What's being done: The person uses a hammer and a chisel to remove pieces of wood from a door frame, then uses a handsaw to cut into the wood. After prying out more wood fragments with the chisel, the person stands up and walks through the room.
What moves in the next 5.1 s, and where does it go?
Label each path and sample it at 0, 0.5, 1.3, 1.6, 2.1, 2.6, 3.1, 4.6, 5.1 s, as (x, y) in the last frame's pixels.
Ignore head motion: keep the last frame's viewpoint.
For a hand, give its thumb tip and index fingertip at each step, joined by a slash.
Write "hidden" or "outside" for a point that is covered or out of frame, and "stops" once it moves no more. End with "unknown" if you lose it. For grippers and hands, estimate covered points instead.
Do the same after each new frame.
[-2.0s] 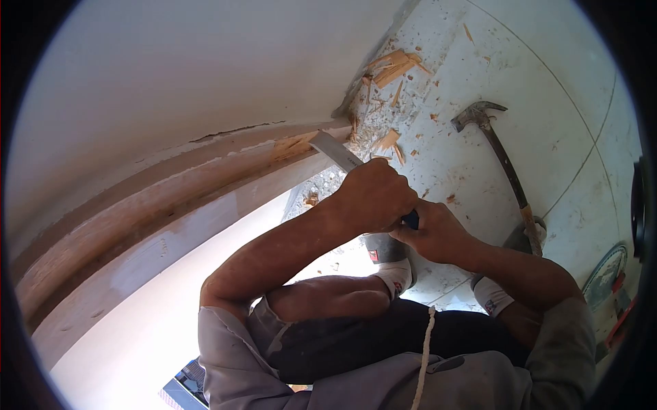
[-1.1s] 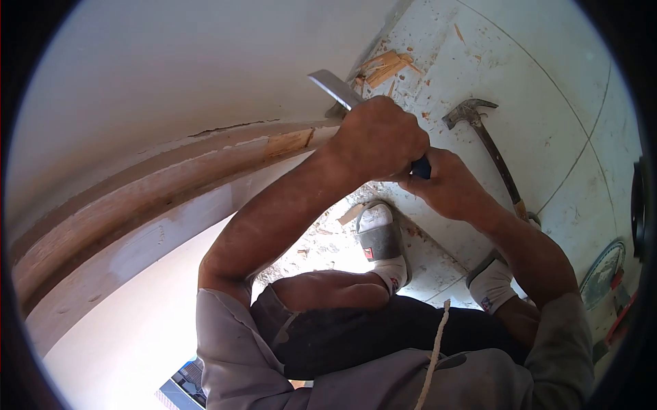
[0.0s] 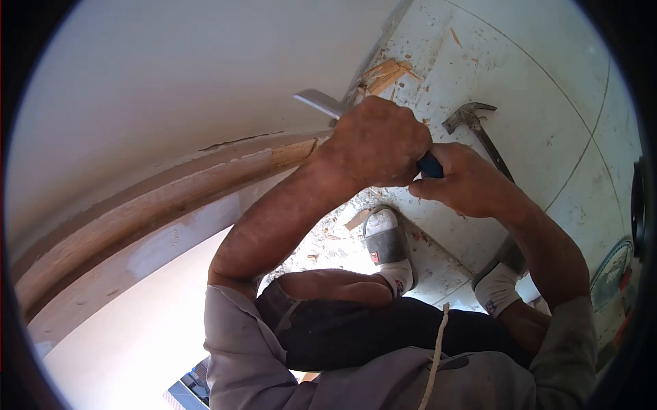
blue-handled chisel: (368, 128) (349, 188) (335, 199) (335, 197) (356, 151) (349, 190) stops
left hand: (404, 164)/(400, 155) (387, 214)/(382, 204) (366, 227)/(362, 223) (371, 225)/(366, 219) (388, 195)/(386, 187) (382, 214)/(379, 208) (377, 214)/(375, 207) (369, 220)/(366, 214) (365, 220)/(364, 213)
right hand: (418, 190)/(431, 183) (403, 229)/(412, 216) (378, 248)/(388, 236) (382, 245)/(390, 234) (398, 212)/(409, 199) (395, 231)/(403, 222) (394, 232)/(401, 218) (383, 238)/(392, 232) (375, 245)/(383, 239)

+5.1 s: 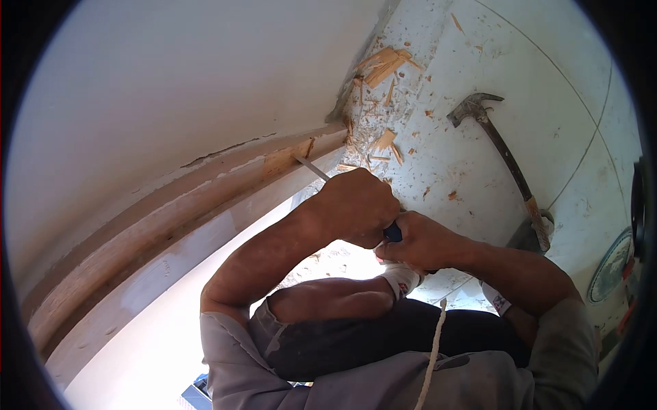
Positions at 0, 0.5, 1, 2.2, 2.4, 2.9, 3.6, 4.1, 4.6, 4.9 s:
blue-handled chisel: (347, 193) (352, 192) (351, 191) (363, 139) (373, 142) (375, 182) (395, 61) (367, 58) (380, 81) (392, 88)
claw hammer: (505, 154) (505, 154) (505, 154) (505, 154) (505, 154) (505, 154) (505, 154) (502, 149) (503, 149) (517, 142)
left hand: (370, 226)/(369, 218) (378, 223)/(378, 217) (377, 219)/(374, 215) (398, 179)/(394, 173) (410, 181)/(406, 175) (410, 201)/(403, 189) (445, 64)/(391, 96) (422, 27)/(367, 79) (433, 58)/(373, 93) (444, 80)/(378, 104)
right hand: (383, 252)/(390, 244) (391, 239)/(402, 227) (392, 236)/(400, 225) (402, 217)/(410, 198) (414, 206)/(424, 187) (425, 205)/(438, 184) (496, 53)/(495, 77) (484, 150)/(495, 126) (494, 138)/(499, 126) (497, 112)/(506, 112)

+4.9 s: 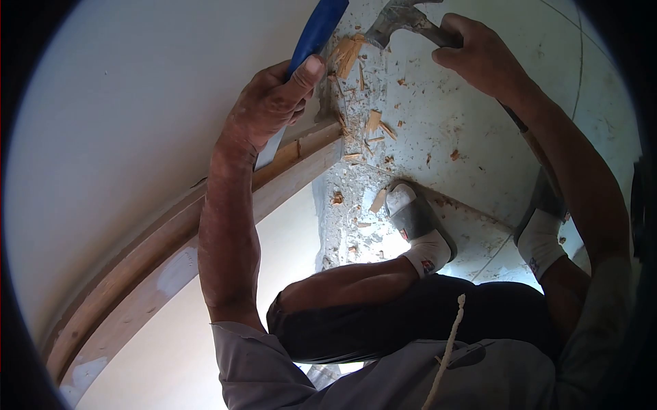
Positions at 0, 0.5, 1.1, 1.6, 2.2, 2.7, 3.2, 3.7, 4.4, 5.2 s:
blue-handled chisel: (295, 82) (305, 83) (308, 82) (310, 78) (310, 83) (304, 84) (290, 78) (315, 82) stops
claw hammer: (483, 74) (458, 84) (501, 113) (510, 117) (518, 117) (526, 106) (520, 117) (531, 117) (520, 120) (528, 113)
left hand: (324, 54)/(301, 98) (339, 66)/(309, 103) (305, 46)/(303, 106) (307, 40)/(302, 102) (314, 49)/(300, 108) (309, 49)/(296, 103) (286, 42)/(285, 97) (319, 52)/(305, 105) (330, 55)/(306, 108) (330, 53)/(305, 106)
right hand: (439, 51)/(454, 47) outside/(415, 4) outside/(465, 47) outside/(468, 39) outside/(482, 23) outside/(469, 42) outside/(481, 40) outside/(501, 34) outside/(477, 46) outside/(487, 18)

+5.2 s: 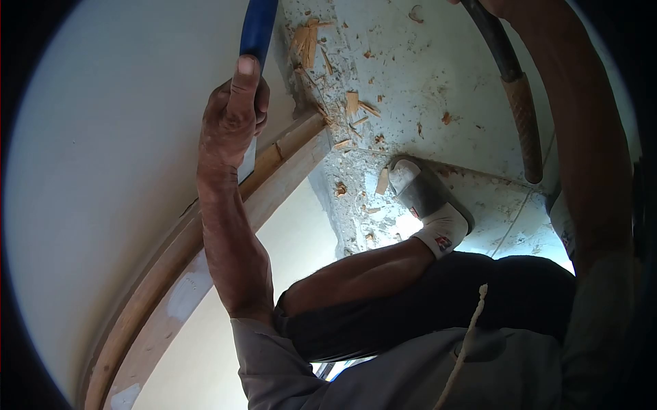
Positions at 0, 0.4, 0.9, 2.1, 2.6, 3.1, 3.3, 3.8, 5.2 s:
blue-handled chisel: (251, 84) (250, 86) hidden (249, 94) (248, 93) (244, 94) (243, 94) (334, 145) (267, 76)
claw hammer: (497, 41) (503, 16) hidden (492, 35) (489, 31) (484, 25) (479, 25) (502, 49) (491, 48)

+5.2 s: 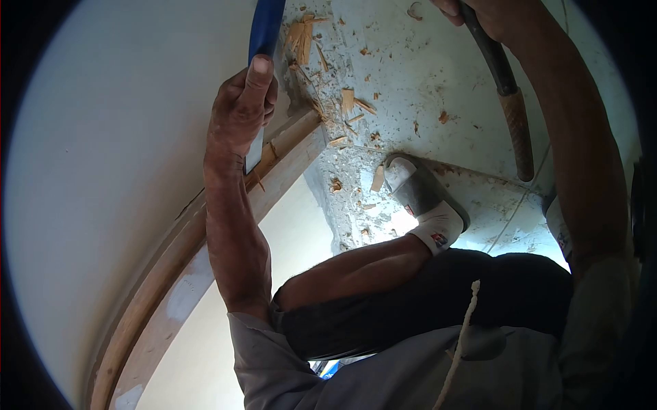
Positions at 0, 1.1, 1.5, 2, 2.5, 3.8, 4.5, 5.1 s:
blue-handled chisel: (260, 78) (261, 78) (269, 77) (267, 72) (268, 79) (240, 80) (267, 72) (277, 73)
claw hammer: (495, 55) (506, 61) (509, 64) (498, 47) (496, 35) (494, 62) (496, 62) (505, 52)
left hand: (263, 52)/(267, 100) (263, 53)/(268, 97) (279, 46)/(277, 91) (276, 50)/(276, 93) (275, 49)/(274, 96) (228, 56)/(252, 97) (270, 45)/(278, 88) (287, 38)/(284, 86)
right hand: outside outside outside outside outside outside/(419, 9) outside/(424, 5) outside

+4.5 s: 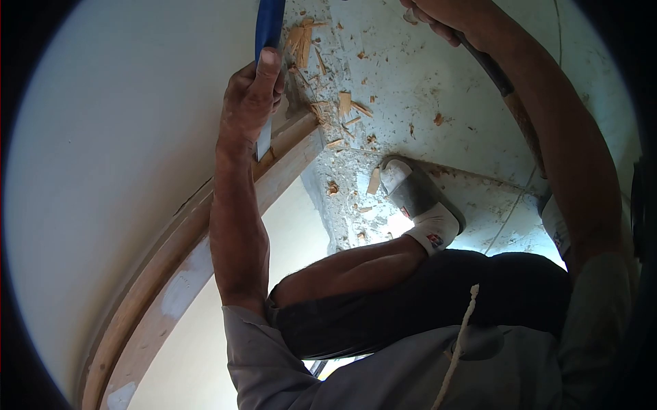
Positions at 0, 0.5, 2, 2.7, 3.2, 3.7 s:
claw hammer: (487, 61) (494, 51) (478, 28) (479, 18) (480, 11) (478, 19)
left hand: (271, 46)/(277, 89) (287, 40)/(283, 87) (285, 40)/(279, 88) unknown
right hand: outside/(418, 9) outside outside unknown

